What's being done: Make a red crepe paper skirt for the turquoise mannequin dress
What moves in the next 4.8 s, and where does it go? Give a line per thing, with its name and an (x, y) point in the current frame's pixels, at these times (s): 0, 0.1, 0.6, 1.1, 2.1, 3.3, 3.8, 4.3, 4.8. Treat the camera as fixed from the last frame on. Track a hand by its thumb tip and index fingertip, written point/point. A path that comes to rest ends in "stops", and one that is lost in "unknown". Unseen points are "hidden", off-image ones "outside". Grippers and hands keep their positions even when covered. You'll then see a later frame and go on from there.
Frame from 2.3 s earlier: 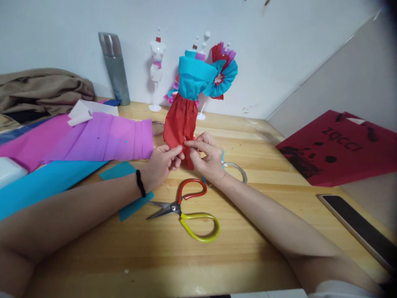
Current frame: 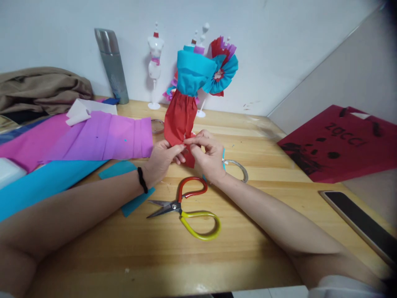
right hand: (193, 144)/(182, 145) (193, 143)/(183, 145) (194, 143)/(183, 143) (194, 143)/(183, 143) (187, 144)/(184, 146) (183, 155)/(178, 148) (186, 155)/(181, 148) (184, 157)/(176, 149) (188, 157)/(178, 149)

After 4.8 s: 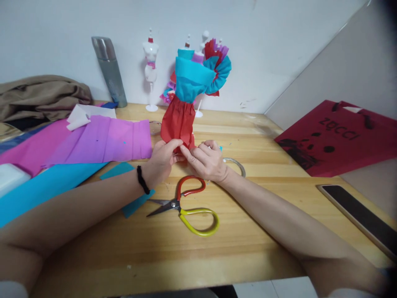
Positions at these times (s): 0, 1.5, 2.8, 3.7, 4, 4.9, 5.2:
mannequin with turquoise bodice and red paper skirt: (184, 103) (185, 103) (184, 104) (176, 99) stops
right hand: (185, 156)/(175, 149) (187, 146)/(188, 151) (183, 153)/(188, 153) (182, 152)/(187, 156) (186, 149)/(190, 155) (186, 145)/(187, 151) (183, 149)/(185, 154)

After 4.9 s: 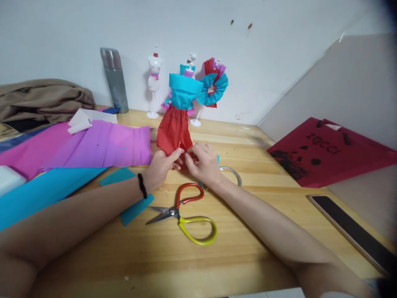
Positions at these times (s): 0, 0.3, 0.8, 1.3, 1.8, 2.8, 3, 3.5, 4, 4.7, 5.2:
mannequin with turquoise bodice and red paper skirt: (179, 110) (181, 111) (183, 112) (184, 112) (186, 113) (188, 113) (192, 115) (193, 116) (188, 114) (181, 110) (180, 109)

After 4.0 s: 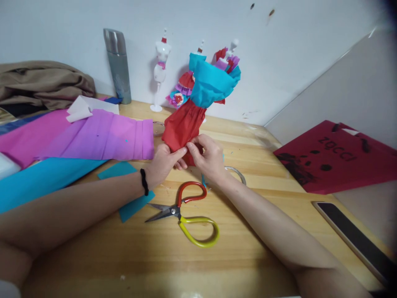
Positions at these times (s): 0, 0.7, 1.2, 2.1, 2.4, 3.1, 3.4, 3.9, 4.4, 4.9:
mannequin with turquoise bodice and red paper skirt: (195, 107) (189, 102) stops
right hand: (189, 143)/(190, 150) (186, 150)/(187, 151) (192, 148)/(191, 152) (190, 150)/(189, 149) (189, 151)/(185, 149) (190, 151)/(183, 146) (188, 153)/(180, 142) (188, 153)/(180, 142) (190, 150)/(185, 151) (188, 143)/(189, 148)

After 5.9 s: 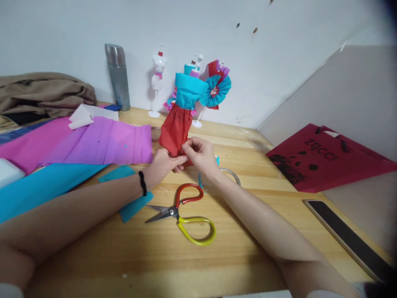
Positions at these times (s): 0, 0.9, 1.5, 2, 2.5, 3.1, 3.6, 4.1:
left hand: (190, 156)/(184, 158) (180, 152)/(177, 158) (182, 151)/(175, 158) (184, 152)/(176, 159) (183, 152)/(176, 160) (184, 150)/(177, 157) (183, 154)/(178, 157) (183, 154)/(178, 156)
right hand: (182, 146)/(184, 151) (183, 156)/(184, 158) (182, 156)/(183, 162) (181, 156)/(182, 160) (183, 157)/(183, 161) (186, 153)/(180, 155) stops

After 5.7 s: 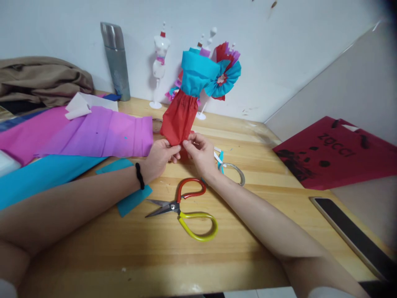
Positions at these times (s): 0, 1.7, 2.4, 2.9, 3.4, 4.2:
mannequin with turquoise bodice and red paper skirt: (188, 97) (184, 99) (185, 94) (187, 94) (171, 70) (151, 52)
left hand: (182, 147)/(182, 149) (189, 152)/(183, 154) (180, 150)/(156, 152) (195, 104)/(191, 98) (180, 70)/(174, 68) (161, 47)/(153, 50)

